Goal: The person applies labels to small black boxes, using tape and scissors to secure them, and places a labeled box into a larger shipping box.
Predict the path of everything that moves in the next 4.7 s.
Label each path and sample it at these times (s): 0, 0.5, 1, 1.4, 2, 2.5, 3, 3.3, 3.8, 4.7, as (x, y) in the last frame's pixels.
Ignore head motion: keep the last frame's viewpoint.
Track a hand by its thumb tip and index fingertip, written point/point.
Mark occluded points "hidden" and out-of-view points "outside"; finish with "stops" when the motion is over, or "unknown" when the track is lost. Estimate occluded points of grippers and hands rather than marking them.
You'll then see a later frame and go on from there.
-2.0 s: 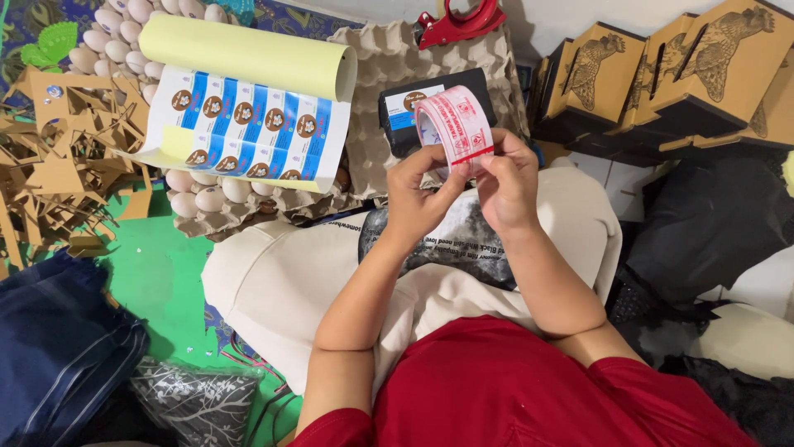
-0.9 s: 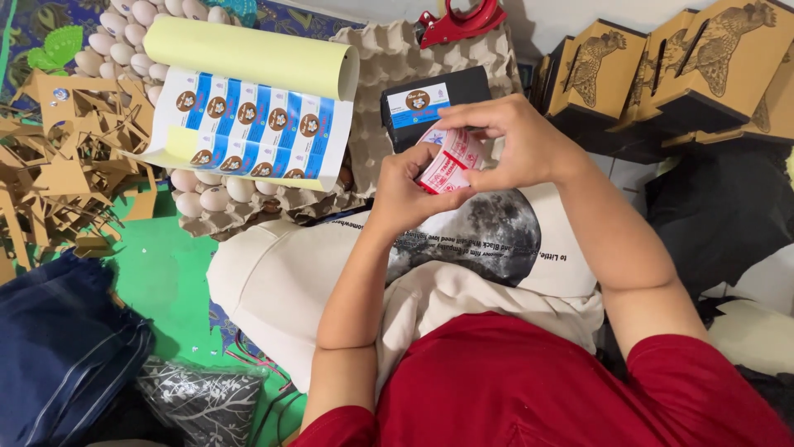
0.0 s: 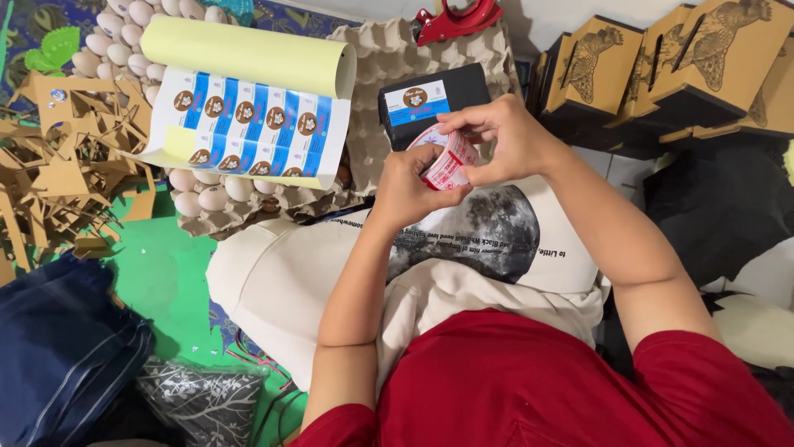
red and white fragile tape roll: (443, 158) (445, 157) (442, 160) (445, 161) (443, 161) (442, 160) (442, 162) (443, 160) (440, 163) (430, 139)
left hand: (467, 192)/(451, 168) (467, 194)/(453, 169) (461, 199)/(450, 172) (462, 201)/(452, 174) (462, 200)/(451, 171) (460, 200)/(449, 169) (461, 202)/(450, 169) (463, 201)/(452, 168) (461, 201)/(448, 170) (466, 181)/(440, 143)
right hand: (466, 170)/(444, 133) (469, 167)/(448, 134) (468, 168)/(448, 138) (470, 170)/(452, 139) (469, 164)/(452, 137) (461, 156)/(449, 138) (463, 160)/(451, 139) (465, 161)/(452, 137) (460, 161)/(447, 140) (462, 163)/(455, 101)

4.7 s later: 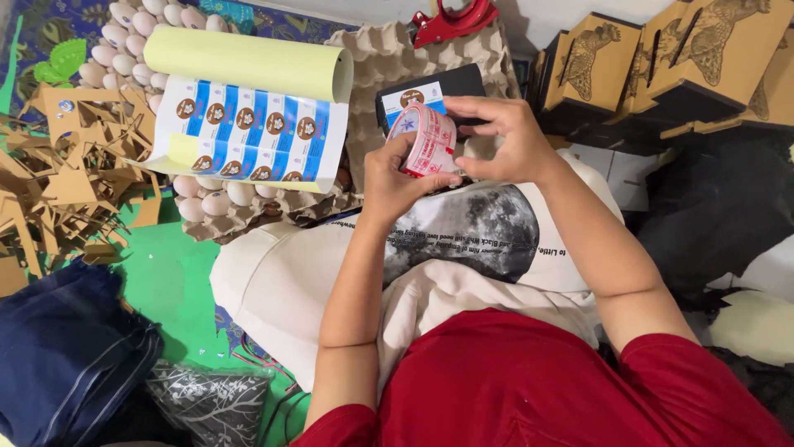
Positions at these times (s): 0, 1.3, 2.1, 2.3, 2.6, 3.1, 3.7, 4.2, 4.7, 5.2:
left hand: (459, 180)/(433, 144) (458, 182)/(438, 158) (457, 180)/(437, 157) (458, 179)/(438, 155) (452, 161)/(427, 144) (458, 161)/(431, 140) (458, 160)/(428, 142) (468, 165)/(438, 144) (458, 160)/(427, 143) (460, 163)/(426, 144)
right hand: (455, 163)/(446, 102) (455, 168)/(450, 128) (465, 152)/(451, 126) (458, 165)/(449, 124) (441, 152)/(446, 107) (442, 138)/(448, 143) (443, 157)/(450, 124) (448, 132)/(456, 141) (500, 103)/(475, 102) (451, 139)/(456, 140)

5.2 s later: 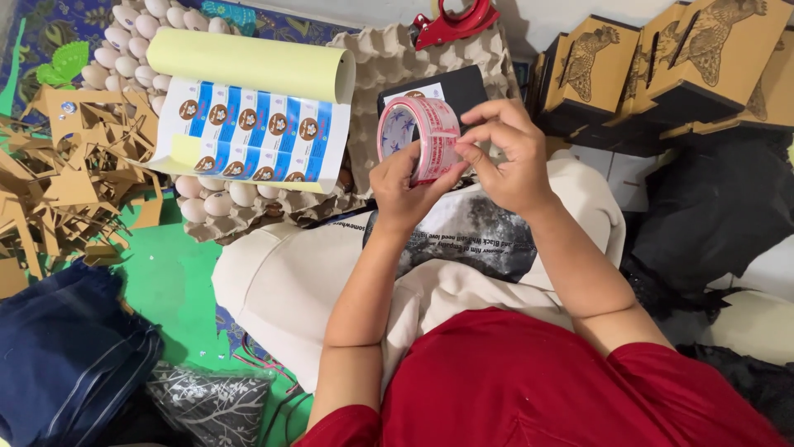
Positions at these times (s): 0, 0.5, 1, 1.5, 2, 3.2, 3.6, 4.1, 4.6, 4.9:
red and white fragile tape roll: (419, 138) (423, 139) (422, 144) (427, 146) (429, 148) (436, 145) (433, 146) (447, 147) (459, 150) (452, 141)
left hand: (462, 163)/(428, 144) (463, 167)/(429, 147) (459, 170)/(428, 148) (462, 173)/(433, 150) (461, 174)/(435, 153) (470, 173)/(440, 148) (466, 175)/(439, 150) (476, 184)/(452, 158) (467, 194)/(453, 167) (473, 186)/(449, 164)
right hand: (453, 140)/(458, 141) (476, 129)/(465, 130) (456, 154)/(457, 135) (461, 156)/(462, 140) (462, 156)/(465, 144) (484, 125)/(472, 119) (444, 154)/(451, 132) (472, 110)/(477, 125) (500, 104)/(499, 105) (477, 116)/(480, 114)

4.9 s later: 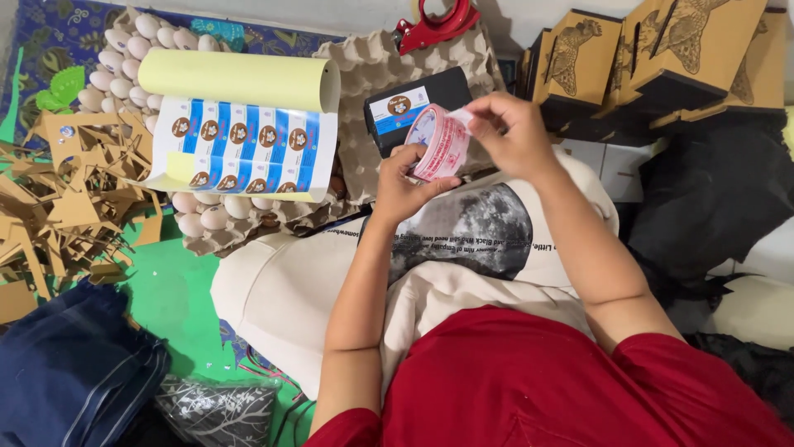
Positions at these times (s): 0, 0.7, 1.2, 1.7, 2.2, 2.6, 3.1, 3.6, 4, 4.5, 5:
red and white fragile tape roll: (438, 143) (452, 149) (446, 161) (451, 175) (441, 181) (442, 175) (451, 175) (457, 187) (465, 181) (457, 178) (464, 173)
left hand: (462, 187)/(437, 166) (465, 194)/(437, 180) (474, 178)/(451, 127) (473, 180)/(448, 140) (449, 145)/(451, 148) (434, 136)/(432, 154) (417, 125)/(419, 148) (379, 115)/(392, 136) (361, 118)/(377, 121) (373, 125)/(391, 130) (333, 126)/(350, 134)
right hand: (461, 117)/(465, 115) (475, 82)/(479, 107) (437, 138)/(447, 152) (452, 110)/(459, 119) (456, 118)/(450, 78) (439, 182)/(446, 176) (432, 194)/(460, 193) (450, 216)/(468, 204) (468, 223)/(478, 200) (439, 197)/(461, 186) (456, 201)/(480, 187)

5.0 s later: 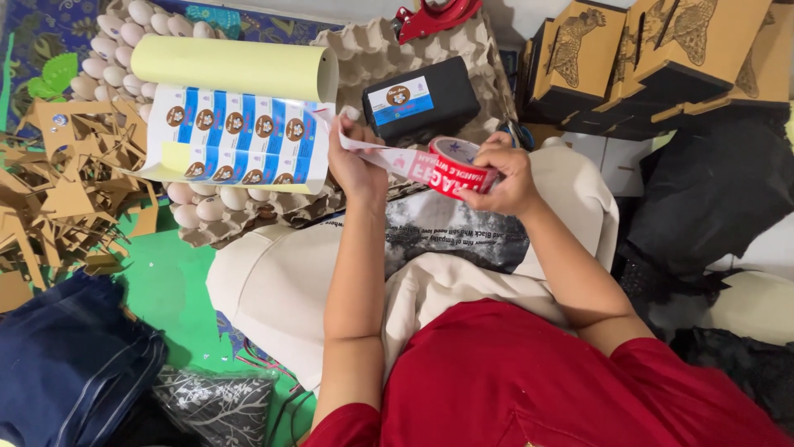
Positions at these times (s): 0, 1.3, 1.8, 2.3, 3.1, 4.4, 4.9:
red and white fragile tape roll: (462, 165) (483, 161) (473, 168) (458, 175) (453, 191) (461, 149) (464, 136)
small black box with blue and white label: (421, 101) (421, 101) (424, 118) (416, 114) (426, 97) (423, 87) (423, 87)
left hand: (328, 118)/(345, 126) (432, 165)/(438, 160) (419, 181)/(415, 183) (414, 177)/(422, 163) (428, 193)/(439, 180) (429, 166)/(422, 165) (420, 157)/(407, 164)
right hand: (454, 194)/(479, 179) (479, 187)/(500, 170) (472, 190)/(489, 172) (474, 155)/(470, 169) (420, 141)/(388, 107) (470, 165)/(460, 135) (497, 115)/(492, 85)

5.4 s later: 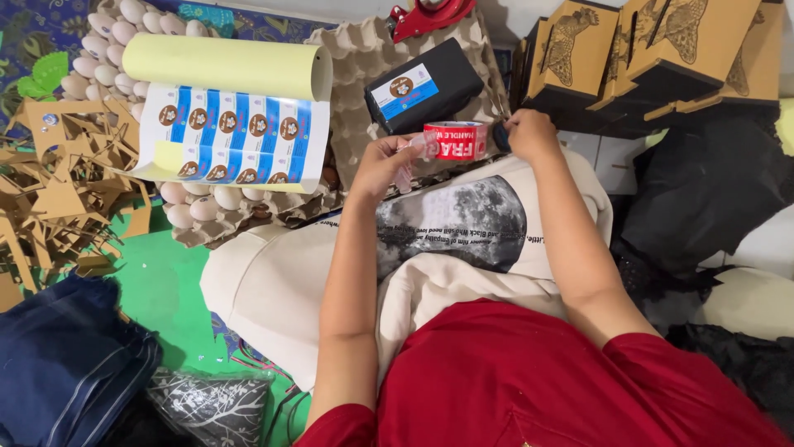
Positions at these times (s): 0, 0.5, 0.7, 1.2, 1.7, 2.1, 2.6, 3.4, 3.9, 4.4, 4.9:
blue and black handled scissors: (502, 132) (510, 125) (515, 117) (499, 127) (547, 94) (543, 95) (468, 89) (444, 97) stops
left hand: (419, 152)/(412, 160) (415, 145)/(410, 154) (413, 144)/(407, 153) (409, 141)/(404, 151) (406, 145)/(402, 157) (408, 141)/(408, 151) stops
right hand: (512, 128)/(507, 127) (517, 142)/(515, 130) (520, 139)/(515, 118) (501, 143)/(506, 121) (621, 82)/(545, 101) (547, 122)/(528, 85) (513, 85)/(477, 70) (479, 83)/(443, 83) (475, 90)/(440, 90) (471, 97)/(439, 96) (472, 98)/(443, 97)

